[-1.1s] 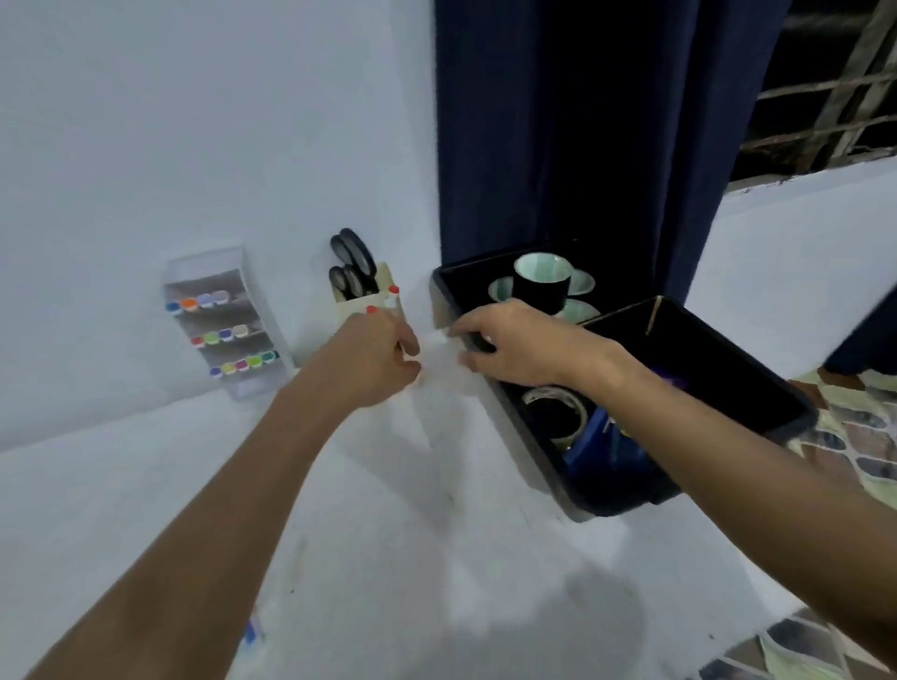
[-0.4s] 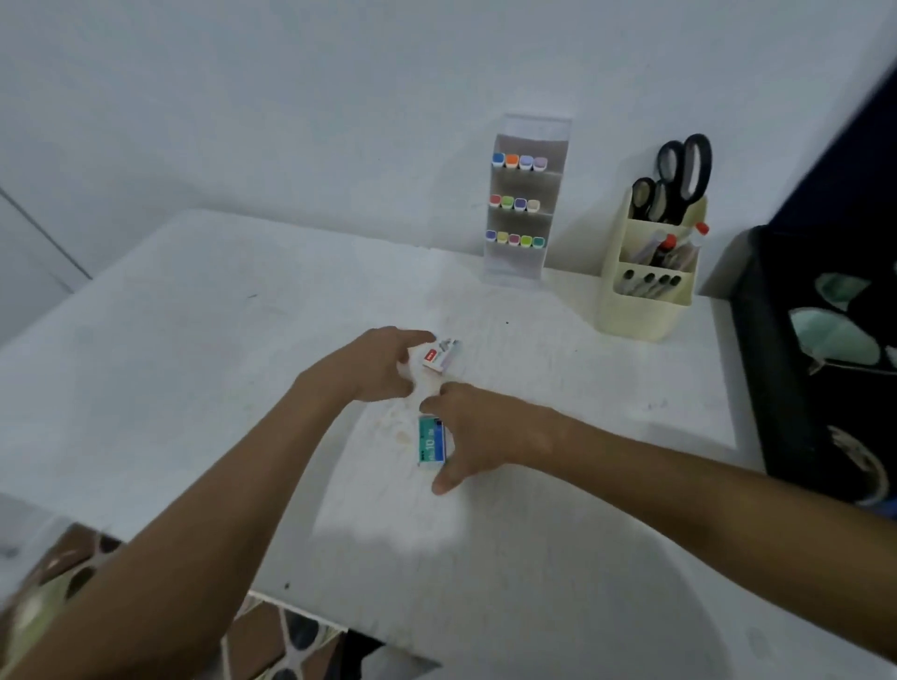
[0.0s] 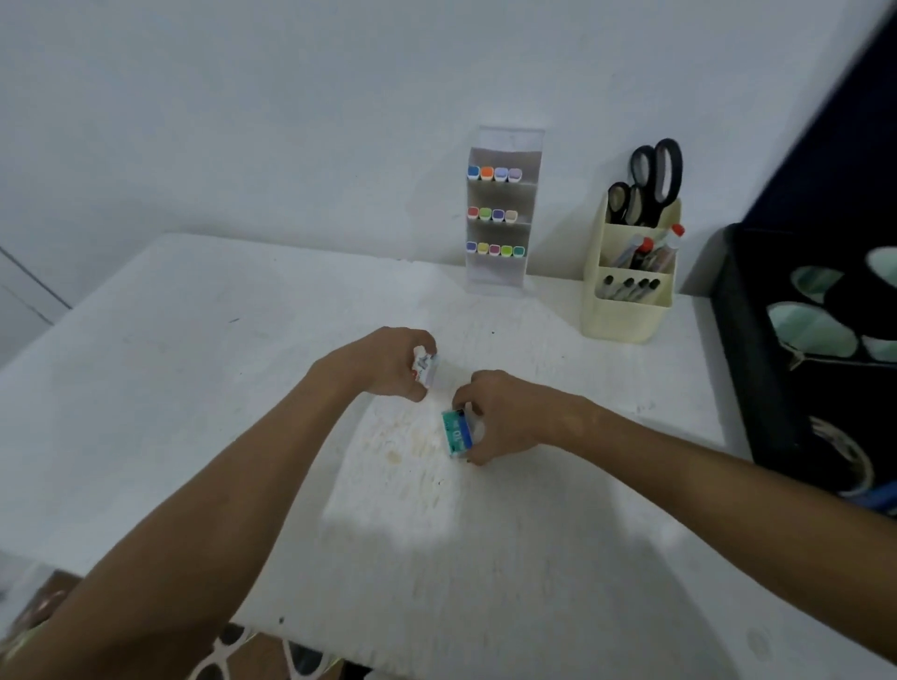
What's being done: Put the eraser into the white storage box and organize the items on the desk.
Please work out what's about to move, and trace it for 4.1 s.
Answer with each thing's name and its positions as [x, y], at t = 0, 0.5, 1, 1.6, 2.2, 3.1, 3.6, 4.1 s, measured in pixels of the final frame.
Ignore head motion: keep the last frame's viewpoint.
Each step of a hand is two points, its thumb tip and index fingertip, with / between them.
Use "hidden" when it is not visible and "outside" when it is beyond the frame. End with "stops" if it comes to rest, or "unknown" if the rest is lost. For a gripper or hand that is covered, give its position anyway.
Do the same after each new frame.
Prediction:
white eraser with red print: [423, 365] [420, 360] [459, 319] [482, 277] stops
green and blue eraser: [457, 430] [509, 378] [511, 321] [504, 278] stops
left hand: [426, 396]/[434, 352] [435, 388]/[410, 336] [468, 333]/[451, 317] [487, 276]/[480, 288] [480, 269]/[482, 271] [480, 286]/[484, 272] [483, 290]/[484, 277] [483, 298]/[482, 279]
right hand: [458, 457]/[450, 403] [500, 407]/[524, 338] [506, 326]/[521, 310] [500, 275]/[505, 269] [510, 281]/[503, 280] [511, 290]/[511, 277] [506, 296]/[506, 281] [503, 308]/[507, 293]

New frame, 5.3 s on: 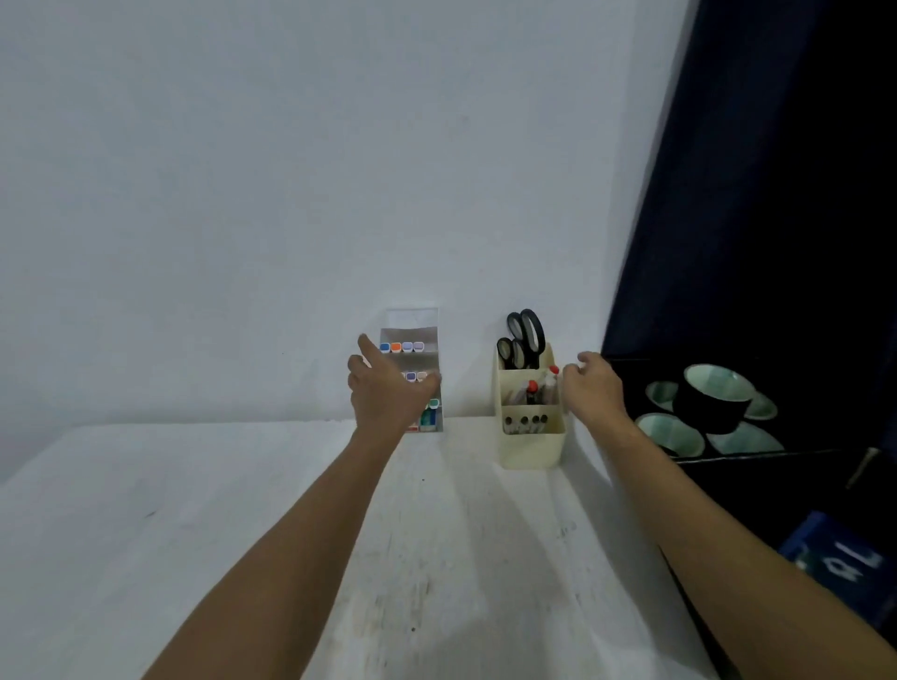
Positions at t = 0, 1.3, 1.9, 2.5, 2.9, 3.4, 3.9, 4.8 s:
cream pen holder with scissors and pens: [530, 412] [485, 414] stops
black storage box with tape rolls and pencil case: [764, 484] [764, 484] [764, 484] [764, 484] [712, 481] [668, 481] [620, 476] [623, 479]
left hand: [438, 374]/[364, 338] [462, 384]/[414, 367] [426, 403]/[380, 371] [716, 478]/[672, 429] [717, 534]/[655, 466] [632, 522]/[608, 480] [574, 526]/[569, 489] [574, 522]/[569, 483]
right hand: [573, 366]/[580, 352] [513, 390]/[504, 381] [520, 401]/[534, 387] [810, 459]/[803, 431] outside outside [835, 582]/[842, 563] [779, 561]/[797, 513]

